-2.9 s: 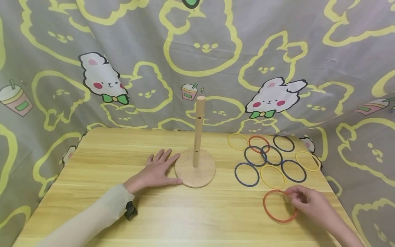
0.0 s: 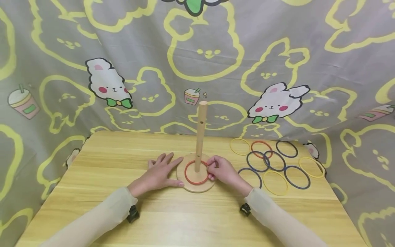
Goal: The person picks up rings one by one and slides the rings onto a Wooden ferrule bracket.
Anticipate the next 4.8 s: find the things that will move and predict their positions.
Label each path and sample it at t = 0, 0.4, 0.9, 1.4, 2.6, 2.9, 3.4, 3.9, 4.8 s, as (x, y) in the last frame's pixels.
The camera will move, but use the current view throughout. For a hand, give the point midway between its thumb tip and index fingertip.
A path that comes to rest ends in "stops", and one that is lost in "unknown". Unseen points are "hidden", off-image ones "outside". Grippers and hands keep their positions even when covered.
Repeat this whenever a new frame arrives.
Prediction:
blue plastic ring: (249, 180) (249, 180) (249, 180) (249, 180) (226, 193) (213, 178) (207, 138) (205, 119) (198, 156)
right hand: (207, 168) (209, 169) (240, 169) (257, 178) (236, 183) (225, 170) (226, 132) (222, 115) (210, 153)

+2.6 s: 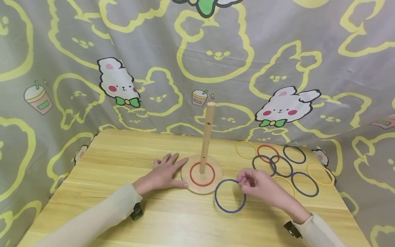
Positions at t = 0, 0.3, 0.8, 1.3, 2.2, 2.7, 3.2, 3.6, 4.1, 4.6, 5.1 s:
blue plastic ring: (230, 196) (218, 180) (214, 140) (212, 120) (203, 158) (202, 172) stops
right hand: (241, 186) (230, 172) (233, 134) (230, 117) (216, 155) (213, 168) (214, 171) (228, 169) (266, 167) (276, 173) (283, 167)

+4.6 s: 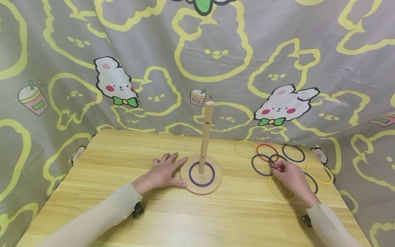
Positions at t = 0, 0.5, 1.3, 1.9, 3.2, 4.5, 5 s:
blue plastic ring: (280, 165) (283, 161) (256, 163) (232, 147) (206, 136) (202, 172) (202, 174)
right hand: (275, 172) (282, 166) (273, 159) (251, 140) (220, 131) (214, 170) (229, 165)

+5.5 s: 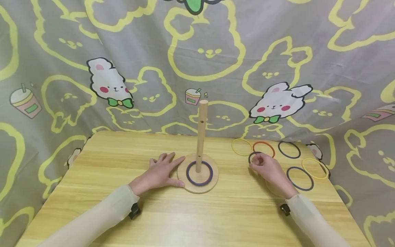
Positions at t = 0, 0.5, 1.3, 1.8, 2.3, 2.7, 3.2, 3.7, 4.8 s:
blue plastic ring: (260, 163) (255, 164) (224, 168) (213, 131) (205, 117) (203, 131) (200, 152) (199, 166) (199, 172)
right hand: (252, 165) (250, 173) (235, 157) (231, 124) (223, 112) (218, 127) (212, 147) (210, 161) (212, 165)

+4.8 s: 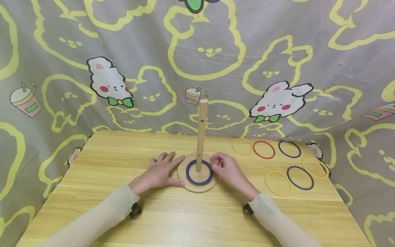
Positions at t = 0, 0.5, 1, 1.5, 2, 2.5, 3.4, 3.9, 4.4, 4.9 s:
yellow plastic ring: (278, 183) (278, 183) (278, 183) (277, 184) (271, 185) (244, 193) (206, 122) (202, 120) (200, 142) (199, 162)
right hand: (213, 164) (236, 164) (263, 176) (269, 188) (267, 194) (249, 185) (225, 118) (218, 117) (212, 138) (210, 156)

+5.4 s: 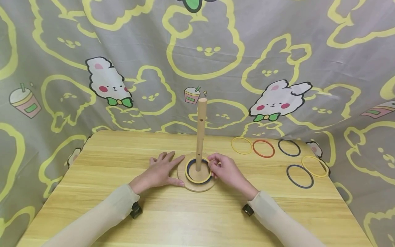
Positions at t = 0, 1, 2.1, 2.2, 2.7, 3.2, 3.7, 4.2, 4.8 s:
yellow plastic ring: (241, 145) (241, 145) (241, 148) (238, 150) (234, 162) (226, 172) (213, 161) (207, 138) (202, 115)
right hand: (208, 164) (222, 159) (238, 155) (236, 157) (233, 159) (231, 162) (228, 151) (227, 131) (221, 112)

